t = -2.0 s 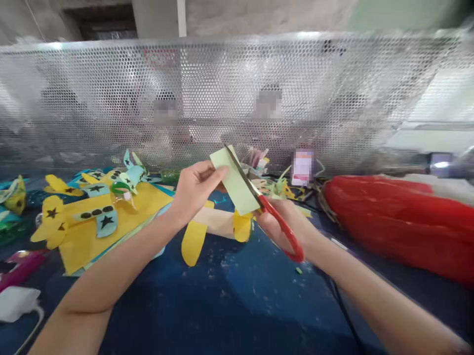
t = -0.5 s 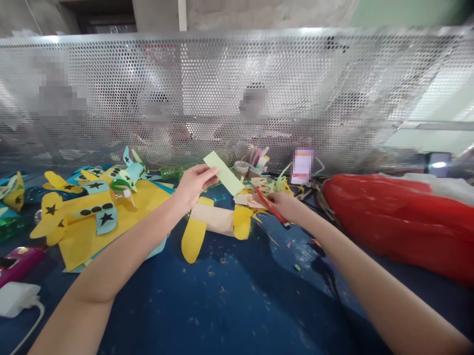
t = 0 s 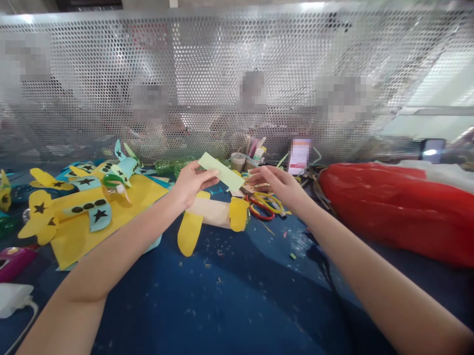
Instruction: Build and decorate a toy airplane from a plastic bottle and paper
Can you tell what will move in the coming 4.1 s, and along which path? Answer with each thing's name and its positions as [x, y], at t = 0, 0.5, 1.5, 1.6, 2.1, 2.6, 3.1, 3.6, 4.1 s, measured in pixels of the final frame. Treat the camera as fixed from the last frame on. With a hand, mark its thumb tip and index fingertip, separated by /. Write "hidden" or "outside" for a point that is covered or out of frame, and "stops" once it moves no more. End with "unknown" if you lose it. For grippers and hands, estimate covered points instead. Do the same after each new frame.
red-handled scissors: [257, 204] [257, 204] [254, 188] [253, 186] [255, 185] [254, 185] [253, 185] [257, 203] [258, 211]
light green paper strip: [221, 173] [222, 175] [205, 158] [205, 158] [216, 163] [217, 163] [217, 164] [214, 177] [224, 193]
left hand: [221, 170]/[216, 165] [221, 177]/[218, 173] [207, 163]/[206, 160] [208, 163]/[207, 159] [217, 168]/[219, 162] [218, 169]/[221, 163] [219, 169]/[222, 163] [210, 173]/[214, 170] [225, 186]/[228, 192]
right hand: [255, 171]/[248, 176] [255, 183]/[255, 186] unknown

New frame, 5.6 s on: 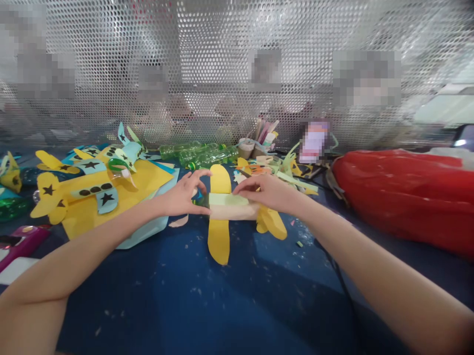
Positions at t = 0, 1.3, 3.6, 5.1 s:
light green paper strip: [228, 200] [287, 191] [283, 208] [283, 208]
dark blue hot glue gun: [332, 243] [332, 243] [252, 206] [264, 201]
left hand: [211, 213]/[214, 179] [210, 211]/[207, 183] [215, 219]/[225, 195] [215, 220]/[230, 195]
right hand: [241, 192]/[233, 196] [296, 190]/[292, 187] [242, 214]/[245, 225] [253, 209]/[255, 217]

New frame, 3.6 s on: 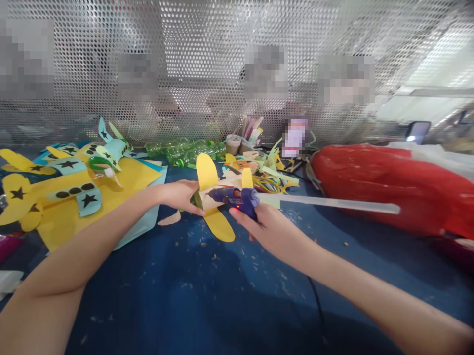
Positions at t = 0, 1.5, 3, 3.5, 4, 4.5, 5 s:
light green paper strip: [270, 200] [270, 200] [270, 200] [270, 200] [264, 201] [255, 180] [217, 193]
dark blue hot glue gun: [238, 199] [250, 194] [327, 197] [320, 209] stops
right hand: [230, 208]/[234, 219] [240, 203]/[243, 211] [321, 188]/[312, 209] [308, 197]/[337, 225] [267, 203]/[265, 199] [266, 172]/[263, 168] [223, 184]/[231, 181]

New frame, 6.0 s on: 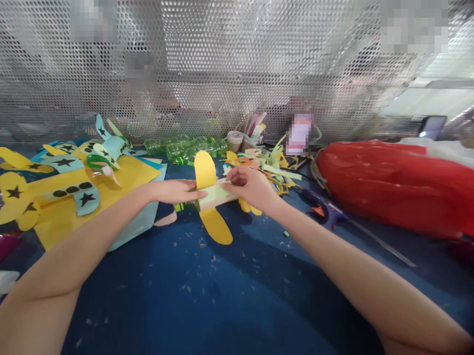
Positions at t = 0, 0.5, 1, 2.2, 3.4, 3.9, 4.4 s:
left hand: [211, 194]/[209, 188] [211, 193]/[211, 186] [208, 192]/[209, 188] [206, 204]/[210, 190] unknown
right hand: [223, 186]/[229, 183] [223, 186]/[228, 180] [218, 192]/[218, 186] [224, 192]/[218, 185] [223, 189]/[218, 183] [219, 195]/[213, 184] [215, 198]/[209, 185]

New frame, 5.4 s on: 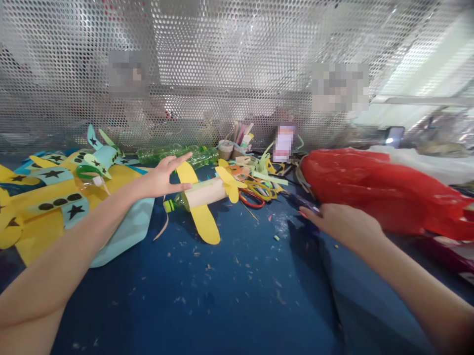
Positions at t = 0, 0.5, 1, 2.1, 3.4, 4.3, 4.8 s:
dark blue hot glue gun: [308, 207] [318, 214] hidden [218, 202] [226, 198] [238, 194] [243, 191]
left hand: [193, 187]/[188, 153] [195, 201]/[198, 182] [196, 200]/[197, 188] [193, 193]/[189, 194] stops
right hand: [297, 208]/[319, 223] [313, 214]/[316, 218] unknown

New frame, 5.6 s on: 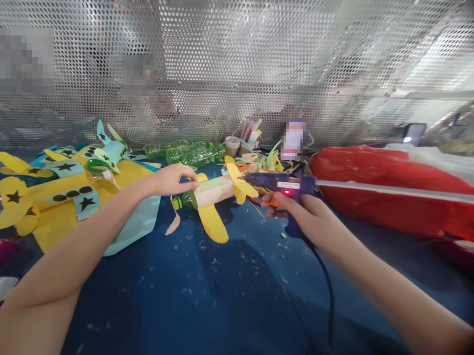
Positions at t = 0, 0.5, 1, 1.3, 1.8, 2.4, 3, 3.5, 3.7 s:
light green paper strip: [211, 183] [214, 182] [214, 183] [213, 184] [213, 186] [211, 191] [213, 191] [211, 192] [210, 193]
dark blue hot glue gun: [288, 188] [305, 201] [316, 210] [320, 213] stops
left hand: [199, 185]/[196, 188] [199, 188]/[203, 187] [201, 191]/[203, 188] [203, 192]/[204, 188] [202, 194]/[205, 191] [201, 200]/[208, 197] [206, 200]/[202, 197] [201, 200]/[200, 194] [201, 199]/[199, 193]

